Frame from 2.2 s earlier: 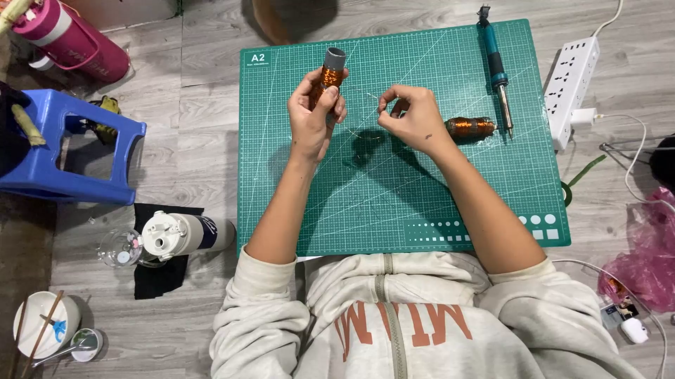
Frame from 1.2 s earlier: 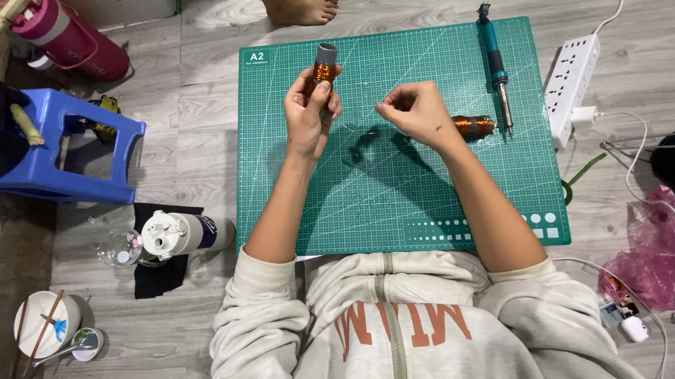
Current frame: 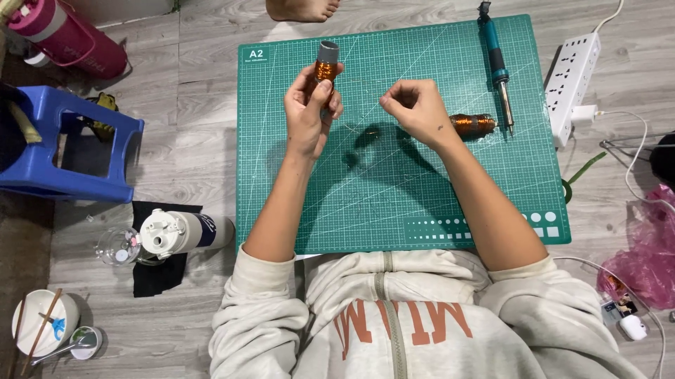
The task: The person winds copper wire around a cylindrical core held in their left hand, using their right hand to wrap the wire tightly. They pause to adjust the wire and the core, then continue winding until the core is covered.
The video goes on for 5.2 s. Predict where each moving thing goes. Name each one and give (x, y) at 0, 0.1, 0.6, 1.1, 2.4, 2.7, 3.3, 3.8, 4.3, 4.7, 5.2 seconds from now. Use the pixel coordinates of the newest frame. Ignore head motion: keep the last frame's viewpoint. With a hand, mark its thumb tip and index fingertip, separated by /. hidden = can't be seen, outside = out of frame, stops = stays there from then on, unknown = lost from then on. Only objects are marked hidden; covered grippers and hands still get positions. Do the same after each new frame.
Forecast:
gray tube wound with copper wire: (325, 73) (323, 71) (325, 73) (336, 78) (324, 72) (331, 75) (332, 76) (335, 78) (339, 82) (337, 81) (328, 75)
left hand: (330, 84)/(327, 59) (327, 83)/(325, 60) (329, 84)/(327, 60) (341, 90)/(340, 65) (328, 84)/(328, 59) (335, 88)/(332, 64) (335, 88)/(333, 64) (342, 88)/(337, 63) (347, 93)/(342, 66) (346, 94)/(339, 66) (334, 85)/(331, 62)
right hand: (381, 101)/(382, 107) (378, 99)/(383, 107) (378, 94)/(386, 109) (387, 87)/(403, 113) (408, 72)/(399, 58) (401, 87)/(397, 46) (402, 96)/(401, 112) (413, 71)/(417, 86) (422, 64)/(427, 87) (420, 75)/(429, 91) (419, 77)/(433, 94)

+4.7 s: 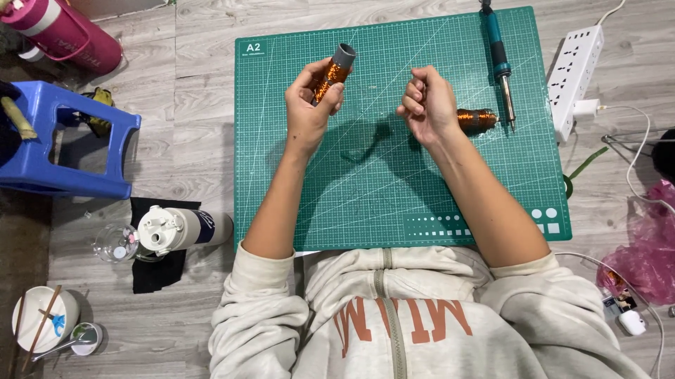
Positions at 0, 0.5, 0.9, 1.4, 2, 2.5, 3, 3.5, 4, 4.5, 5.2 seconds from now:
gray tube wound with copper wire: (333, 75) (323, 68) (315, 63) (278, 53) (262, 52) (301, 60) (324, 68) (331, 76) (333, 84) (337, 88) (356, 100)
left hand: (342, 88)/(335, 59) (330, 78)/(327, 56) (321, 72)/(315, 51) (288, 58)/(280, 39) (267, 58)/(265, 42) (307, 67)/(305, 48) (333, 77)/(328, 56) (339, 85)/(336, 65) (343, 97)/(334, 71) (352, 91)/(350, 84) (371, 108)/(369, 93)
right hand: (418, 69)/(427, 85) (417, 70)/(431, 87) (422, 75)/(401, 70) (395, 77)/(390, 65) (390, 86)/(385, 100) (385, 107)/(376, 79) (364, 113)/(358, 104) (379, 100)/(371, 97) (384, 100)/(377, 95) (382, 100)/(378, 92) (375, 102)/(374, 91)

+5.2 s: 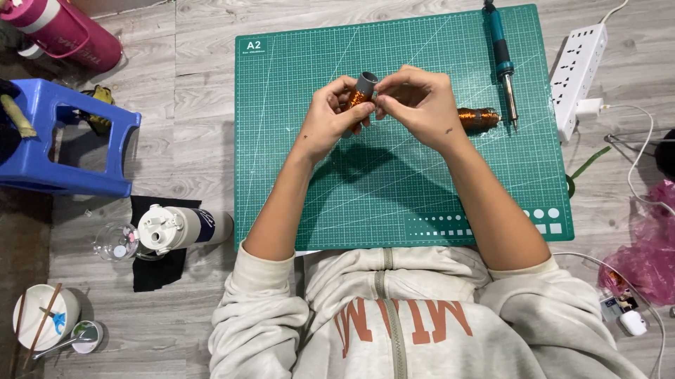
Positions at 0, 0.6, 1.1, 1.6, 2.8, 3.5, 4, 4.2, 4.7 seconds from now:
gray tube wound with copper wire: (358, 99) (312, 78) (310, 79) (335, 96) (359, 122) (349, 106) (351, 115) (337, 110) (307, 91)
left hand: (373, 107)/(371, 91) (326, 75)/(321, 66) (328, 83)/(316, 62) (340, 106)/(342, 79) (373, 130)/(361, 113) (361, 113)/(346, 101) (362, 121)/(345, 106) (343, 117)/(331, 105) (313, 106)/(299, 81)
right hand: (377, 101)/(376, 90) (386, 86)/(380, 82) (375, 117)/(375, 86) (376, 108)/(365, 104) (389, 98)/(382, 101) (375, 124)/(367, 136) (360, 111)/(349, 122) (361, 127)/(361, 145) (341, 130)/(339, 140)

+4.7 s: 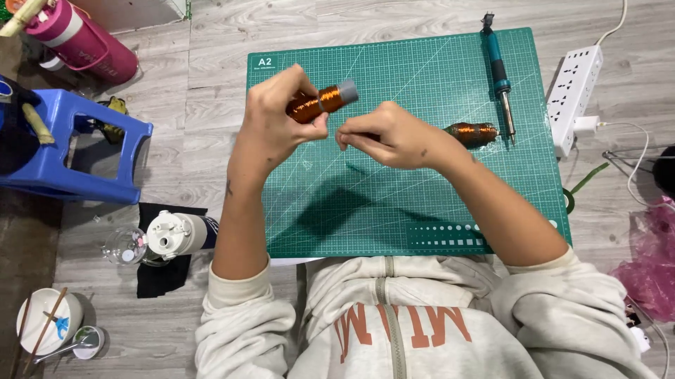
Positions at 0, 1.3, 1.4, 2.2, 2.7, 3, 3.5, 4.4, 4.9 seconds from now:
gray tube wound with copper wire: (317, 104) (361, 181) (351, 161) (360, 173) (358, 169) (357, 161) (358, 153) (359, 125) (365, 146)
left hand: (323, 118)/(310, 95) (363, 184)/(356, 171) (361, 169)/(347, 153) (361, 179)/(358, 160) (364, 179)/(360, 160) (360, 170)/(358, 157) (359, 160)/(363, 144) (362, 136)/(368, 115) (368, 160)/(388, 129)
right hand: (349, 141)/(347, 151) (378, 144)/(366, 155) (374, 168)/(366, 179) (384, 143)/(372, 152) (383, 141)/(370, 148) (387, 149)/(376, 158) (394, 141)/(383, 151) (390, 146)/(382, 158) (393, 140)/(379, 137)

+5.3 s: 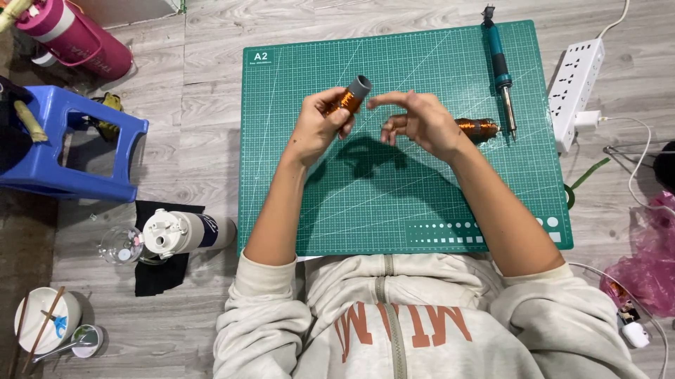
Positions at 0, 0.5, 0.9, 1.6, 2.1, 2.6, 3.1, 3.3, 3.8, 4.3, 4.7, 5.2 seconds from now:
gray tube wound with copper wire: (346, 103) (318, 81) (314, 78) (326, 81) (330, 81) (338, 87) (335, 86) (333, 86) (336, 87) (344, 94) (330, 85) (318, 83)
left hand: (352, 108)/(360, 94) (325, 86)/(327, 67) (317, 82)/(320, 67) (328, 85)/(331, 71) (332, 86)/(334, 71) (341, 89)/(346, 78) (339, 88)/(344, 79) (337, 91)/(338, 76) (343, 92)/(341, 77) (350, 97)/(352, 84) (338, 90)/(336, 77) (323, 86)/(321, 74)
right hand: (405, 90)/(372, 100) (392, 103)/(385, 92) (379, 118)/(381, 114) (376, 136)/(367, 113) (375, 127)/(373, 122) (377, 130)/(373, 88) (391, 98)/(388, 81) (408, 89)/(412, 78) (416, 83)/(404, 65) (397, 103)/(377, 97) (419, 76)/(416, 66) (449, 68)/(449, 51)

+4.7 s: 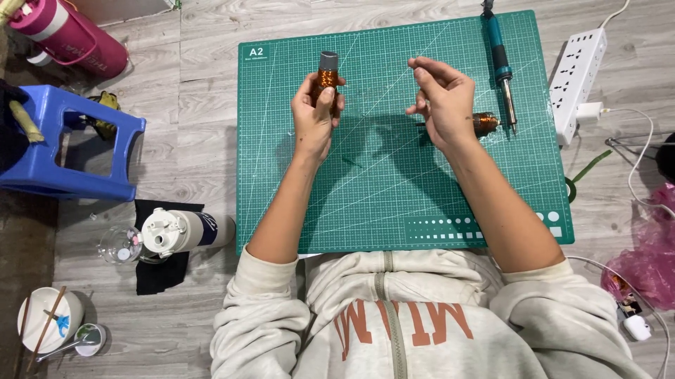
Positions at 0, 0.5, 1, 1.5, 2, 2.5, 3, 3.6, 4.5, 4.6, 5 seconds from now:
gray tube wound with copper wire: (327, 81) (315, 79) (316, 79) (313, 78) (326, 81) (353, 91) (357, 93) (355, 96) (366, 107) (364, 106) (357, 102)
left hand: (335, 86)/(333, 73) (319, 82)/(318, 70) (321, 83)/(319, 70) (316, 83)/(316, 69) (330, 87)/(330, 72) (358, 95)/(361, 85) (359, 98)/(365, 85) (356, 99)/(364, 89) (371, 115)/(378, 99) (369, 112)/(376, 97) (360, 107)/(368, 94)
right hand: (417, 70)/(414, 60) (448, 62)/(447, 45) (435, 66)/(437, 36) (425, 71)/(424, 56) (385, 103)/(391, 74) (380, 104)/(375, 103) (374, 108)/(372, 108) (382, 120)/(381, 112) stops

